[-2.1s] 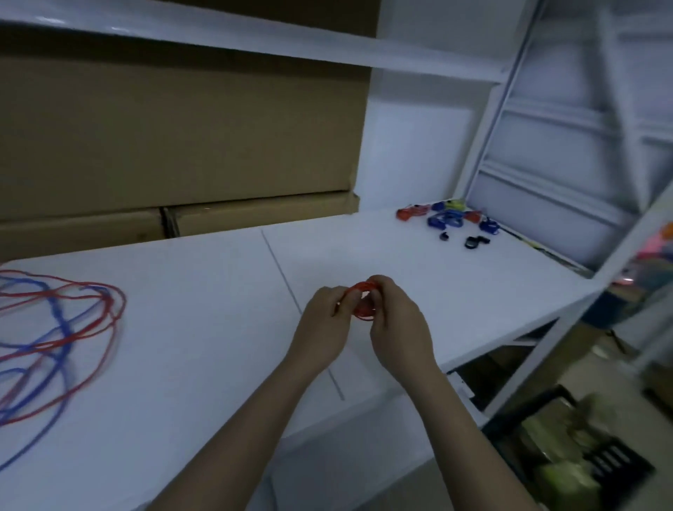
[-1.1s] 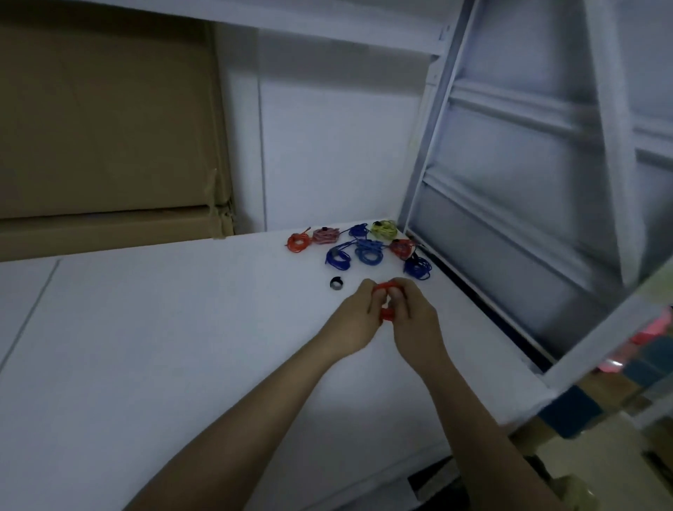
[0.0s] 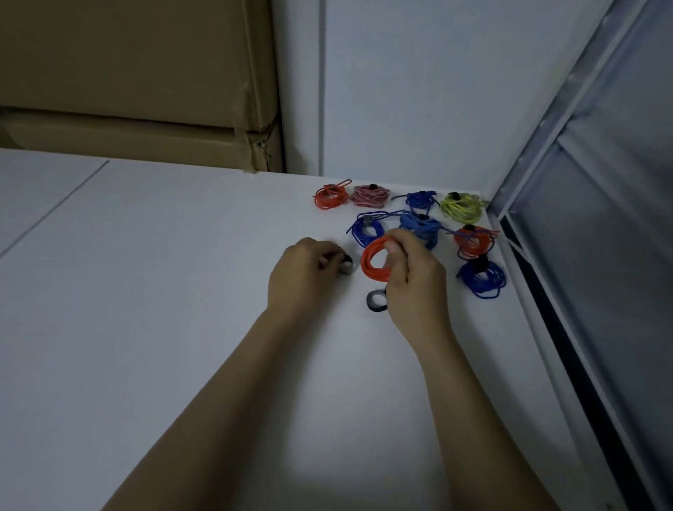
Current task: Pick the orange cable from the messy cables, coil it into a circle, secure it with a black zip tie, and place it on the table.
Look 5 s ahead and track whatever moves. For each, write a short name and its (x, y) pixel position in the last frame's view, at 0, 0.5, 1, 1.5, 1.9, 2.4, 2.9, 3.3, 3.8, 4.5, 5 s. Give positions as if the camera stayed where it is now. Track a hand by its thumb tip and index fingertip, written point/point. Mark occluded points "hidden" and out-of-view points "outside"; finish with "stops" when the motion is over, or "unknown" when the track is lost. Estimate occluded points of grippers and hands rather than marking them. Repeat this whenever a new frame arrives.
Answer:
coiled orange cable: (380, 258) (364, 272) (353, 282) (362, 282) (356, 286) (350, 290) (338, 301) (342, 298) (355, 288) (348, 287) (344, 287)
black strap tie: (346, 264) (346, 263) (342, 265) (347, 273) (343, 269) (345, 262) (324, 263) (332, 255) (342, 247) (342, 250) (339, 246)
left hand: (336, 258)/(345, 262) (339, 257)/(346, 254) (339, 265)/(342, 260) (345, 268)/(351, 264) (339, 265)/(340, 265) (341, 268)/(343, 264) (320, 242)/(312, 242) (324, 252)/(334, 236) (347, 265)/(343, 225) (337, 270)/(343, 236) (336, 269)/(342, 236)
right hand: (394, 243)/(380, 236) (377, 251)/(363, 244) (362, 264)/(348, 258) (371, 260)/(353, 247) (366, 264)/(352, 258) (358, 268)/(343, 261) (346, 280)/(329, 277) (347, 278)/(329, 273) (368, 264)/(352, 253) (364, 262)/(351, 248) (350, 274)/(351, 245)

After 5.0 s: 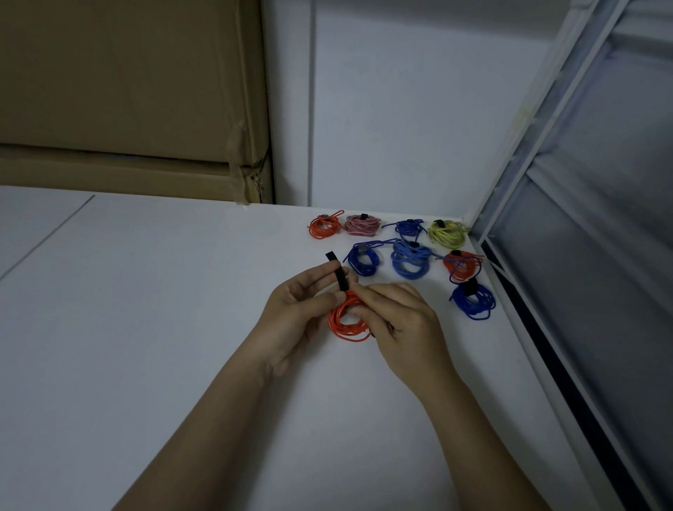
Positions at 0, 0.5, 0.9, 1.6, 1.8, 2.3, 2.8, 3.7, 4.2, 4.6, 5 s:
coiled orange cable: (349, 317) (353, 319) (357, 324) (355, 322) (354, 317) (362, 315) (364, 310) (354, 315) (352, 326) (360, 323) (369, 319)
black strap tie: (341, 276) (348, 271) (351, 274) (350, 272) (350, 279) (370, 306) (367, 312) (351, 293) (344, 299) (365, 297) (365, 295)
left hand: (341, 299)/(345, 267) (346, 296)/(349, 257) (352, 297)/(353, 259) (349, 296)/(352, 263) (341, 283)/(352, 272) (362, 296)/(351, 293) (366, 294)/(363, 269) (360, 302)/(367, 279) (343, 288)/(344, 256) (353, 296)/(365, 294) (357, 303)/(359, 288)
right hand: (355, 304)/(353, 275) (357, 304)/(359, 294) (363, 301)/(364, 297) (362, 305)/(350, 293) (366, 299)/(354, 286) (375, 295)/(376, 282) (375, 292)/(375, 279) (367, 295)/(360, 285) (363, 301)/(350, 297) (366, 303)/(375, 296) (376, 294)/(369, 291)

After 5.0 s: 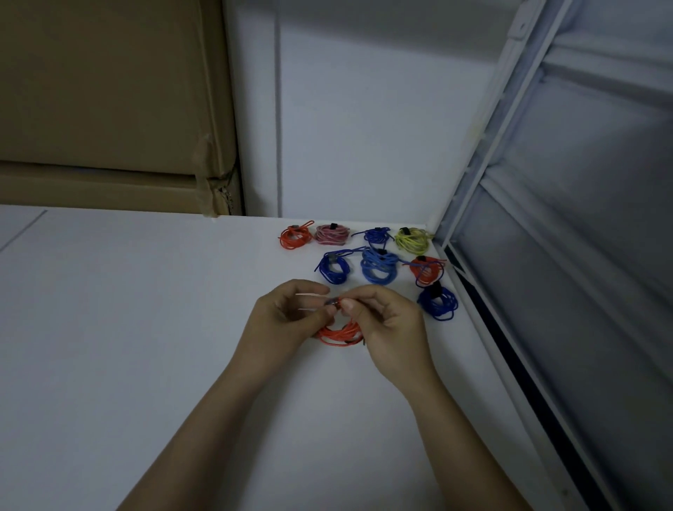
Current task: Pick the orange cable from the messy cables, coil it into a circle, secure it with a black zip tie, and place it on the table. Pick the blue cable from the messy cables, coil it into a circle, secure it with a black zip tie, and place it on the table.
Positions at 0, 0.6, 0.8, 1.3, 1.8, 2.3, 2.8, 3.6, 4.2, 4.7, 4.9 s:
coiled orange cable: (341, 327) (391, 291) (391, 297) hidden hidden hidden hidden hidden hidden hidden hidden
left hand: (329, 311)/(330, 297) (384, 273)/(390, 270) (371, 291)/(381, 275) (288, 266)/(281, 250) outside unknown
right hand: (346, 302)/(339, 299) (406, 288)/(403, 279) (403, 292)/(401, 292) (352, 254)/(354, 239) outside outside outside outside outside outside outside

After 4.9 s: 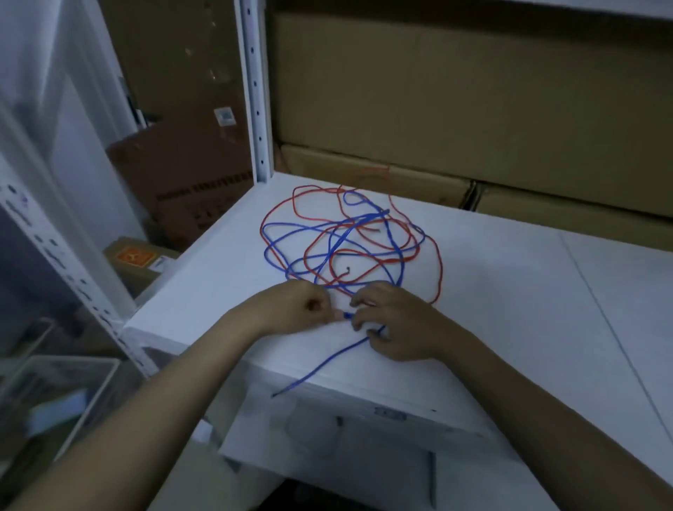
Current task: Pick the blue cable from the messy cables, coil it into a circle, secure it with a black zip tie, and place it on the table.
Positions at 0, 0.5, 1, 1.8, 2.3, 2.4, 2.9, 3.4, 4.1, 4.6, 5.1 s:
long blue cable: (342, 263) (349, 262) (360, 230) (379, 237) (381, 241) (381, 246) (371, 253) (373, 256) (392, 274) (388, 221) (405, 191)
left hand: (341, 316)/(317, 322) (339, 214)/(343, 240) outside outside/(378, 3) (374, 64)/(396, 77) (360, 43)/(381, 46) (364, 128)/(372, 160) (347, 91)/(376, 95) (382, 201)/(364, 203) outside/(404, 31) outside/(424, 0)
right hand: (370, 335)/(357, 331) (381, 194)/(385, 207) (406, 99)/(398, 122) (388, 117)/(376, 108) (394, 69)/(386, 72) (374, 106)/(358, 114) (389, 128)/(380, 129) (361, 176)/(349, 167) (399, 232)/(394, 228) (463, 41)/(457, 54) outside

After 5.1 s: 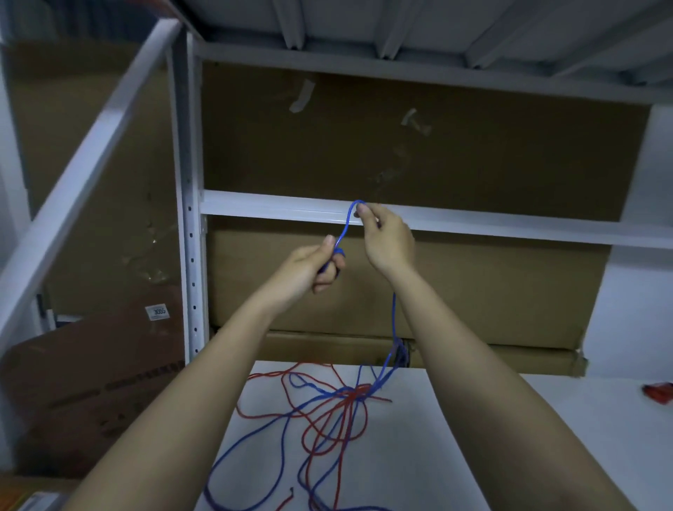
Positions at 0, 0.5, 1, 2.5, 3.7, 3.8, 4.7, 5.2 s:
long blue cable: (352, 395) (328, 412) (320, 420) (352, 409) (320, 394) (330, 387) (321, 418) (317, 435)
left hand: (332, 233)/(341, 265) (314, 258)/(335, 270) (315, 322)/(317, 357) (316, 308)/(306, 330) (294, 221)/(305, 238) (289, 226)/(300, 242) (269, 291)/(280, 304) (281, 304)/(305, 312)
right hand: (364, 204)/(356, 216) (322, 319)/(324, 319) (356, 310)/(347, 312) (426, 323)/(425, 328) (327, 294)/(315, 275) (327, 299)/(313, 287) (331, 376)/(334, 347) (278, 374)/(271, 389)

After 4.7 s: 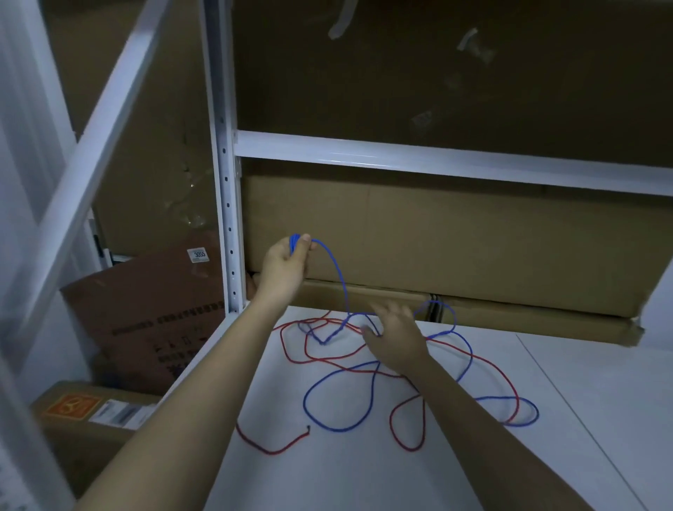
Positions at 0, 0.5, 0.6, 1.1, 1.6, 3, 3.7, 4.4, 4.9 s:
long blue cable: (352, 358) (348, 373) (344, 379) (338, 381) (359, 374) (372, 353) (377, 352) (403, 318) (396, 320)
left hand: (303, 233)/(315, 246) (316, 245)/(341, 253) (311, 251)/(336, 261) (322, 327)/(322, 323) (317, 315)/(305, 325) (310, 283)/(301, 299) (315, 271)/(306, 289) (332, 222)/(336, 241) (345, 224)/(347, 243)
right hand: (363, 322)/(367, 295) (311, 316)/(305, 328) (308, 329)/(301, 323) (345, 349)/(320, 337) (371, 321)/(361, 321) (354, 325)/(340, 330) (378, 285)/(381, 288) (392, 239)/(379, 236) (394, 236)/(376, 211)

